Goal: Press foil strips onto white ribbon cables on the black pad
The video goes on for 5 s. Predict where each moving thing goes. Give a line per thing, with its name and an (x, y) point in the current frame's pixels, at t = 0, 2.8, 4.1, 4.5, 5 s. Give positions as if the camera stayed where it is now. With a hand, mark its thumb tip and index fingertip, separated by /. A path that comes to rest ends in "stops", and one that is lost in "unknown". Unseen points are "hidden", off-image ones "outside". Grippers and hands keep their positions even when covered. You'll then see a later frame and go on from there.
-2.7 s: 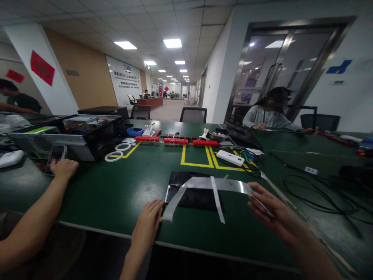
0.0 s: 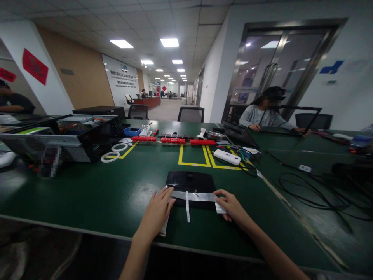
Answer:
white and silver flat ribbon cable: (189, 196) (255, 170) (190, 198) stops
left hand: (174, 200)/(175, 189) (162, 209)/(167, 200) (187, 208)/(188, 193) (197, 215)/(190, 195) (197, 213)/(190, 195)
right hand: (214, 197)/(213, 197) (309, 193)/(304, 186) (212, 197)/(212, 197) stops

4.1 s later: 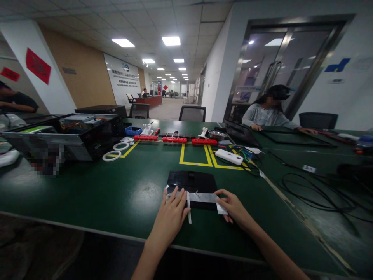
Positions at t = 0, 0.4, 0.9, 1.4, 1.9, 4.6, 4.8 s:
white and silver flat ribbon cable: (192, 198) (193, 197) (192, 197) (192, 197) (188, 197) (266, 172) (242, 172)
left hand: (188, 208)/(189, 193) (199, 215)/(192, 194) (198, 213)/(191, 194) (191, 208)/(189, 192) (157, 206)/(164, 197) stops
right hand: (214, 197)/(213, 197) (214, 197)/(214, 196) (214, 198)/(213, 197) (215, 198)/(214, 197) (215, 197)/(214, 196) (335, 198)/(320, 195) (289, 193)/(287, 185)

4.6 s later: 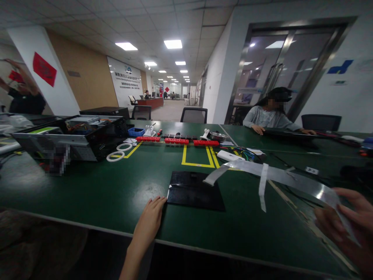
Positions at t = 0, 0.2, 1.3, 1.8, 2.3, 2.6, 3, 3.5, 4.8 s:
white and silver flat ribbon cable: (268, 173) (245, 172) (191, 196) (196, 197) (196, 198) (196, 198) (197, 197) (191, 197) hidden
left hand: (160, 207)/(168, 199) (159, 208)/(168, 199) (158, 204)/(167, 197) (203, 212)/(195, 193) (203, 213)/(195, 194) (204, 215)/(196, 194) (203, 213)/(197, 194) (157, 200)/(161, 193) (157, 205)/(161, 198)
right hand: (335, 197)/(322, 195) (291, 192)/(288, 185) (217, 198)/(216, 197) stops

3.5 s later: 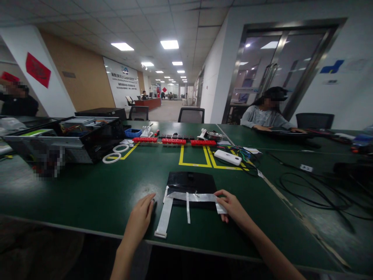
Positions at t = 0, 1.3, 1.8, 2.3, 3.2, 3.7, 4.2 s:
white and silver flat ribbon cable: (188, 197) hidden (324, 199) (296, 158) (190, 194) (189, 196) (193, 197)
left hand: (153, 202)/(157, 194) (154, 206)/(158, 199) (154, 206)/(158, 200) (153, 206)/(158, 200) (153, 205)/(158, 198) (160, 203)/(166, 196) (198, 217)/(194, 197)

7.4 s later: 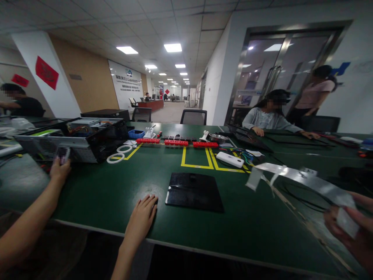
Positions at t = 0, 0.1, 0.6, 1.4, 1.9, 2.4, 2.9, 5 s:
white and silver flat ribbon cable: (294, 175) (262, 169) (194, 197) (194, 198) (195, 197) (195, 197) (191, 197) (299, 177)
right hand: (343, 201)/(336, 197) (319, 198)/(317, 192) (222, 199)/(219, 194) (217, 199)/(214, 196) (217, 198)/(214, 196) (217, 198)/(215, 197) (217, 197)/(214, 195) (327, 193)/(323, 188)

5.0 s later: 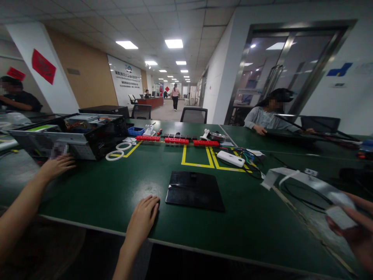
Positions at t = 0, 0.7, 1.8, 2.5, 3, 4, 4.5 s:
white and silver flat ribbon cable: (303, 178) (197, 192) (196, 196) (196, 196) (192, 196) (268, 204) (333, 210)
left hand: (157, 205)/(161, 199) (157, 205)/(160, 199) (204, 212)/(195, 193) (202, 212)/(195, 193) (165, 200)/(168, 190) (153, 205)/(158, 198) (153, 205)/(157, 199)
right hand: (333, 195)/(328, 190) (227, 194)/(222, 188) (217, 198)/(212, 193) stops

